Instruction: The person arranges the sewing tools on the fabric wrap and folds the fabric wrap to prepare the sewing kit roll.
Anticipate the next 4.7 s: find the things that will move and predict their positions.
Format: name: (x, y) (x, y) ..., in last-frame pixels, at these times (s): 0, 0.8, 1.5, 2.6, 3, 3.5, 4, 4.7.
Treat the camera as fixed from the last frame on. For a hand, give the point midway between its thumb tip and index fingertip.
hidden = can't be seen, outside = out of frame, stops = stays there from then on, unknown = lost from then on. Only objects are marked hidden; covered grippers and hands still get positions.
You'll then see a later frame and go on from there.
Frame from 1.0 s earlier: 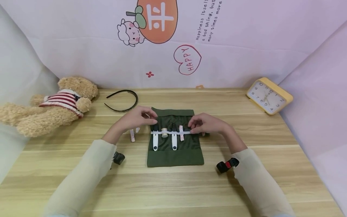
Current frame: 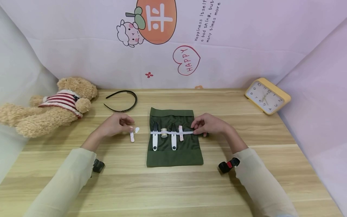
pale pink stick-shaped sewing tool: (132, 135) (132, 134) (129, 131) (163, 119) (173, 119) (179, 120) (183, 122) (184, 123)
left hand: (137, 126) (135, 129) (135, 124) (167, 113) (177, 112) (183, 114) (186, 116) (188, 117)

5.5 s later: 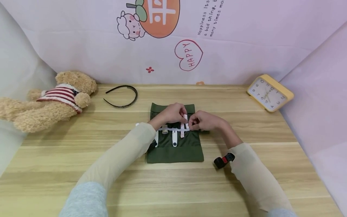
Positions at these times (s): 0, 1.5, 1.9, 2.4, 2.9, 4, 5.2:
left hand: (190, 119) (190, 120) (190, 121) (190, 121) (191, 122) (192, 126) (170, 115)

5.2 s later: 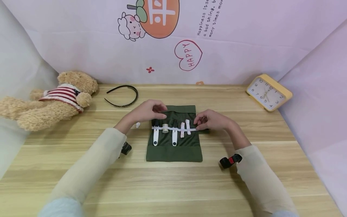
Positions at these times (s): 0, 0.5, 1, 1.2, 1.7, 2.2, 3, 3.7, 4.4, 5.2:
small white needle threader: (138, 125) (138, 125) (137, 125) (136, 125) (136, 126) (138, 124) (160, 116) (178, 115) (190, 117) (194, 122)
left hand: (170, 114) (153, 121) (145, 126) (144, 125) (139, 127) (143, 122) (166, 113) (181, 113) (192, 116) (197, 120)

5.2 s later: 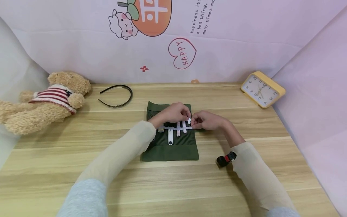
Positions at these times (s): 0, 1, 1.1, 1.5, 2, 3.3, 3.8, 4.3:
pale pink stick-shaped sewing tool: (184, 127) (184, 127) (184, 127) (184, 127) (184, 127) (182, 123) (178, 119) (174, 116)
small white needle threader: (189, 121) (188, 123) (187, 123) (187, 123) (187, 123) (185, 119) (180, 115) (175, 113)
left hand: (192, 118) (192, 122) (192, 120) (179, 113) (156, 105) (151, 112) (146, 116) (143, 125)
right hand: (196, 127) (195, 127) (195, 127) (195, 128) (190, 140) (190, 148) (192, 139) (198, 134)

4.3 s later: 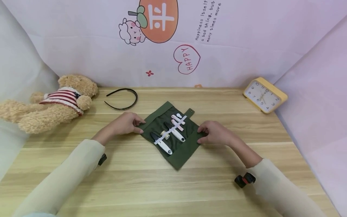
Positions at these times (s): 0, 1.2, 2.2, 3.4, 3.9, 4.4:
green fabric wrap: (171, 134) (167, 128) (167, 127) (167, 125) (168, 127) (166, 128)
pale pink stick-shaped sewing tool: (178, 119) (165, 114) (163, 114) (163, 114) (165, 118) (163, 121)
small white needle threader: (179, 116) (162, 111) (161, 110) (161, 110) (163, 115) (161, 118)
left hand: (147, 127) (149, 135) (151, 142) (151, 142) (149, 131) (149, 125)
right hand: (201, 137) (188, 123) (189, 131) (194, 139) (193, 131) (191, 128)

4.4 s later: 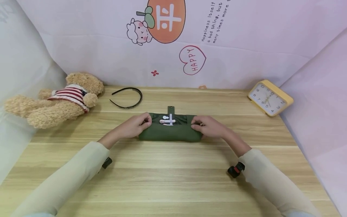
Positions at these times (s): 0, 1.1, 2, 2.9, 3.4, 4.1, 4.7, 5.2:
green fabric wrap: (170, 128) (171, 128) (172, 136) (173, 131) stops
left hand: (154, 124) (169, 135) (169, 137) (170, 127) stops
right hand: (195, 128) (189, 130) (184, 138) (184, 127) (180, 119) (177, 118) stops

